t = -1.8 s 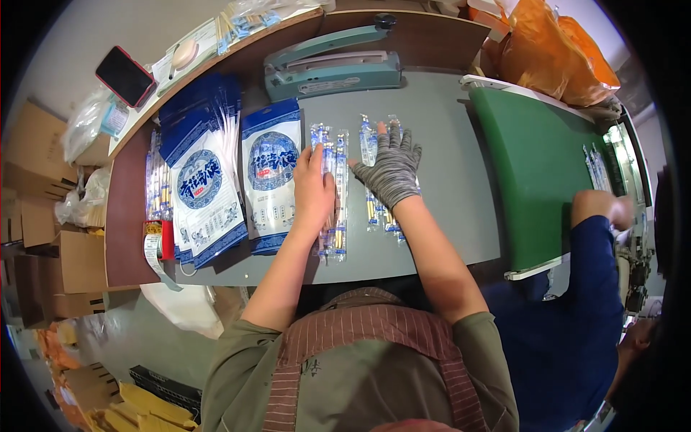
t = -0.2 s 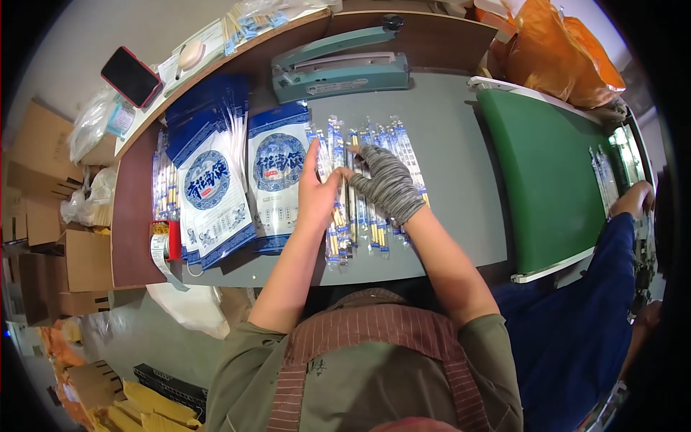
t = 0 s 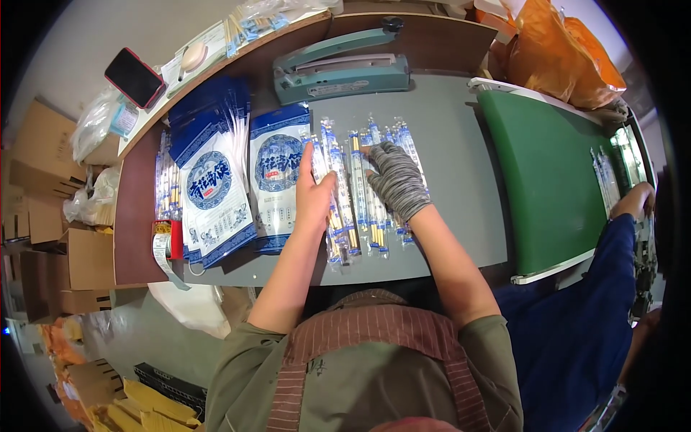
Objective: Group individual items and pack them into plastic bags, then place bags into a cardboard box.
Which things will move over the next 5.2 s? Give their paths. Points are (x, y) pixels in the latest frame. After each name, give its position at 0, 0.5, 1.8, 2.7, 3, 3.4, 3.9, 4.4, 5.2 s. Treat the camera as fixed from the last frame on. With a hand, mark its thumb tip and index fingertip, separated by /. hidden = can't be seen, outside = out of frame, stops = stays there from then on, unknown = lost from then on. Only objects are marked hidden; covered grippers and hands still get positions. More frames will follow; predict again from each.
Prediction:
bundle of wrapped chopsticks: (365, 189) (364, 188) (360, 191) (389, 182) (392, 181) (392, 181) (392, 181) (393, 180) (417, 169)
left hand: (336, 174)/(313, 144) (329, 173)/(304, 144) (338, 171)/(338, 155) (367, 175)/(370, 173) (168, 169)/(166, 165) (163, 180)/(161, 180) (166, 180)/(163, 182) (374, 169)/(351, 146) (415, 223)/(418, 186)
right hand: (370, 170)/(366, 147) (347, 172)/(353, 146) (373, 139)/(391, 125) (371, 141)/(380, 131) (422, 134)/(435, 119) (445, 138)/(450, 129) (453, 152)/(458, 142) (397, 150)/(413, 133) (385, 200)/(409, 125)

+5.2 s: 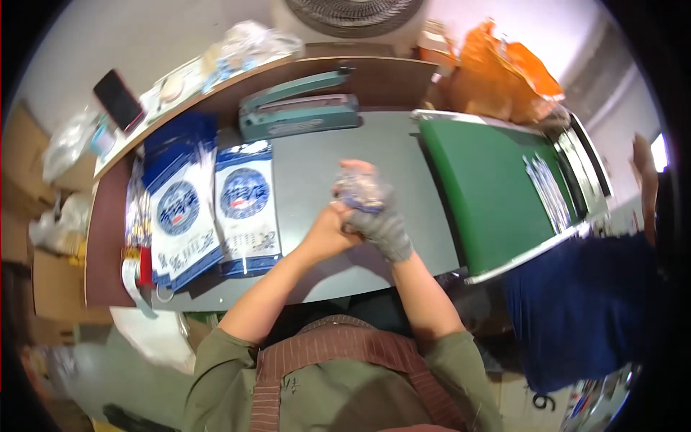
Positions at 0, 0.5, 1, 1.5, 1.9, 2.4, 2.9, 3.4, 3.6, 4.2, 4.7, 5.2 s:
bundle of wrapped chopsticks: (362, 194) (354, 280) (345, 288) (346, 292) (358, 278) (336, 290) (330, 292) (338, 312) (347, 331) (342, 263) (343, 259) (361, 259)
blue and white plastic bag: (180, 219) (180, 219) (172, 221) (261, 222) (271, 221) (252, 224) (277, 219) (287, 225) (315, 255) (316, 198) (344, 187) (343, 251)
left hand: (363, 240)/(363, 208) (273, 298)/(259, 271) (183, 261)/(180, 257) (312, 258)/(313, 252) (324, 247)/(322, 246) (297, 246)/(298, 243) (306, 263)/(308, 252) (325, 290)/(331, 279) (333, 327)/(344, 317) (318, 271)/(311, 250) (326, 251)/(321, 233) (314, 257)/(311, 256)
right hand: (332, 217)/(349, 153) (322, 243)/(321, 242) (314, 243)/(315, 242) (321, 252)/(321, 245) (330, 242)/(328, 240) (305, 257)/(305, 258) (301, 260)/(299, 260) (322, 295)/(324, 275) (355, 327)/(358, 311) (360, 243)/(359, 224) (364, 248)/(362, 225) (390, 268)/(387, 245)

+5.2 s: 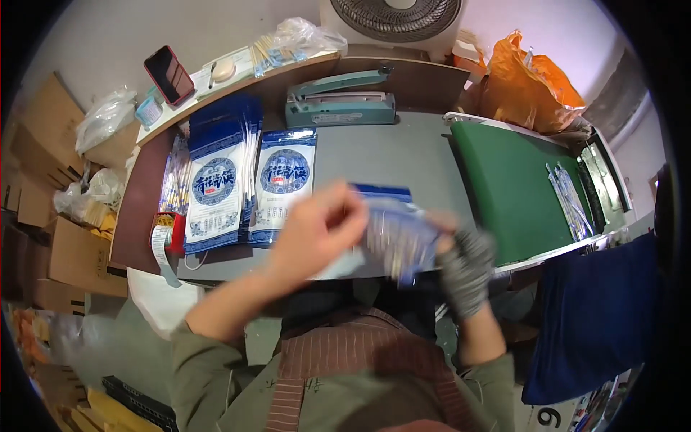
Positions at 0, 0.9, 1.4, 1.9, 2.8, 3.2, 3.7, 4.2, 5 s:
blue and white plastic bag: (387, 221) (307, 128) (282, 177) (300, 154) (242, 340) outside outside outside outside
stack of filled blue and white bags: (283, 181) (283, 181) (283, 181) (331, 177) (234, 358) outside outside outside outside
left hand: (360, 222)/(357, 221) (280, 144)/(282, 135) (275, 233)/(283, 214) (260, 135)/(256, 134) (304, 401)/(293, 394) outside outside outside (234, 362)/(222, 348)
right hand: (428, 242)/(426, 222) (327, 142)/(302, 120) (332, 244)/(329, 223) (383, 221)/(332, 245) (164, 362)/(175, 369) (139, 421)/(146, 416) (172, 352)/(168, 342) (227, 294)/(218, 281) (267, 313)/(255, 300)

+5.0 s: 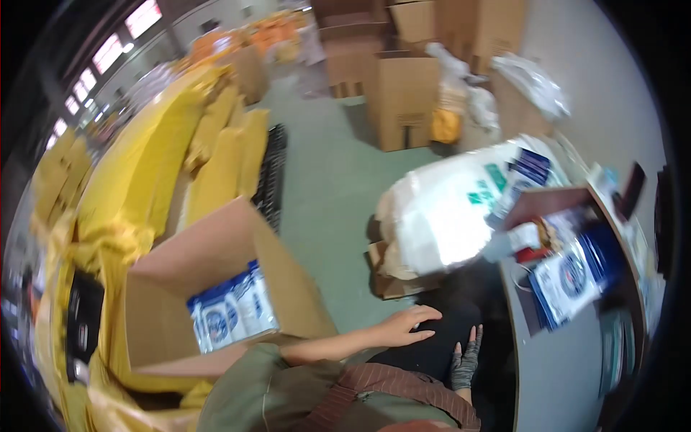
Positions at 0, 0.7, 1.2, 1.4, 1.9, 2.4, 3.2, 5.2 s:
left hand: (430, 336)/(440, 319) (445, 362)/(446, 359) (435, 377)/(433, 374) (432, 389)/(431, 385) (441, 399)/(443, 395) (447, 380)/(439, 373) outside (567, 364)/(584, 346)
right hand: (459, 344)/(470, 329) outside outside outside stops

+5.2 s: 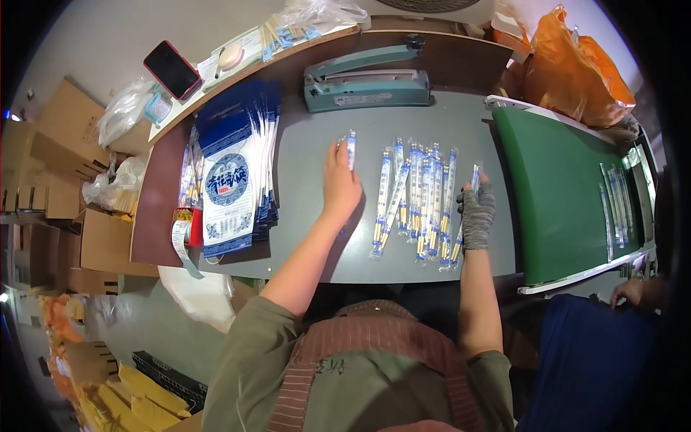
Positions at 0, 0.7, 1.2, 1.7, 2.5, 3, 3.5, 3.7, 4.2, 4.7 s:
bundle of wrapped chopsticks: (421, 200) (418, 200) (413, 198) (414, 198) (408, 201) (401, 197) stops
left hand: (360, 168)/(343, 141) (392, 184)/(366, 147) (412, 181)/(404, 161) (408, 175)/(407, 160) (416, 187)/(411, 176) (410, 184)/(411, 168) (421, 183)/(419, 166) (427, 183)/(422, 165) (417, 180)/(413, 160) (436, 198)/(436, 186)
right hand: (465, 184)/(474, 171) (465, 183)/(475, 169) (464, 183)/(474, 169) (463, 183)/(473, 169) (462, 183)/(472, 170) (459, 184)/(473, 167) (449, 187)/(472, 161) (450, 187)/(474, 163) stops

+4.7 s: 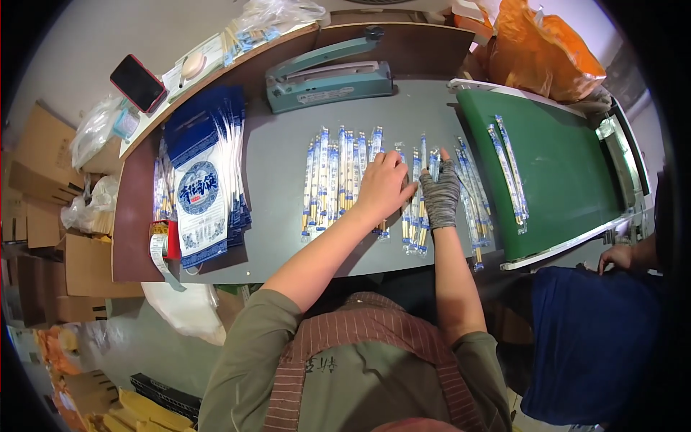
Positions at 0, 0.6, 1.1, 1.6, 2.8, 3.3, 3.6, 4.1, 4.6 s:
bundle of wrapped chopsticks: (365, 190) (361, 186) (340, 179) (332, 188) (337, 184) (344, 187) (361, 184) (336, 161) (324, 193)
left hand: (406, 186)/(404, 174) (410, 186)/(414, 174) (375, 186)/(389, 163) (381, 194)/(379, 172) (422, 208)/(433, 191) (332, 169)/(306, 146) (351, 156)/(340, 152) (339, 191)/(337, 155) (344, 245)/(351, 215)
right hand: (423, 172)/(443, 150) (430, 169)/(440, 156) (450, 193)/(472, 167) (436, 173)/(438, 168) (436, 176)/(435, 174) (439, 182)/(453, 171) (354, 164)/(363, 156) (318, 183)/(340, 119) (303, 210)/(324, 141)

